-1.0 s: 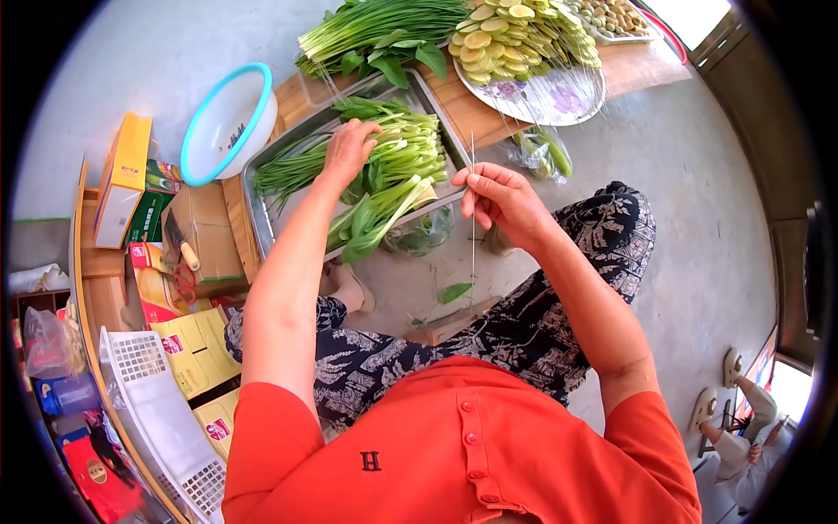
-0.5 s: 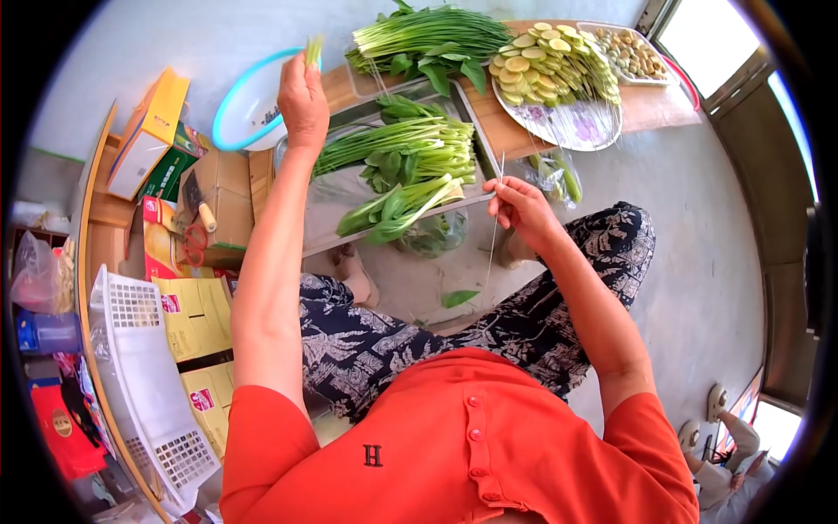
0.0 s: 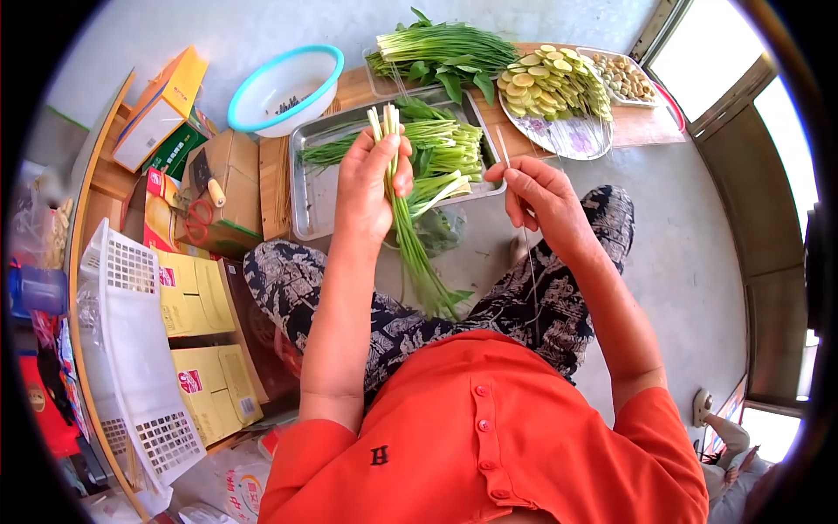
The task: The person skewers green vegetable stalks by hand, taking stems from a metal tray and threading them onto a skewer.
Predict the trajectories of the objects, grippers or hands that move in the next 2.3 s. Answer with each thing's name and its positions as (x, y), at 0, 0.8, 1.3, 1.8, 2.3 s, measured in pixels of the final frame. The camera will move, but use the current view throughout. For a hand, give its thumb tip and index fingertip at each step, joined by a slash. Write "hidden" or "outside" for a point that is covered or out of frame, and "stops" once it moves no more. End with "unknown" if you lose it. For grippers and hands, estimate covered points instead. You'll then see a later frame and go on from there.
bunch of green vegetable stalks: (402, 216) (392, 236) (396, 240) stops
thin metal skewer: (525, 228) (468, 239) (468, 246) (463, 248) (460, 249)
left hand: (392, 135)/(401, 130) (393, 175)/(392, 169) (390, 177)/(399, 175) (384, 181)/(391, 176) (384, 183)/(393, 182)
right hand: (510, 170)/(491, 180) (437, 205)/(420, 213) (429, 202)/(408, 202) (425, 208)/(404, 205) (425, 210)/(403, 204)

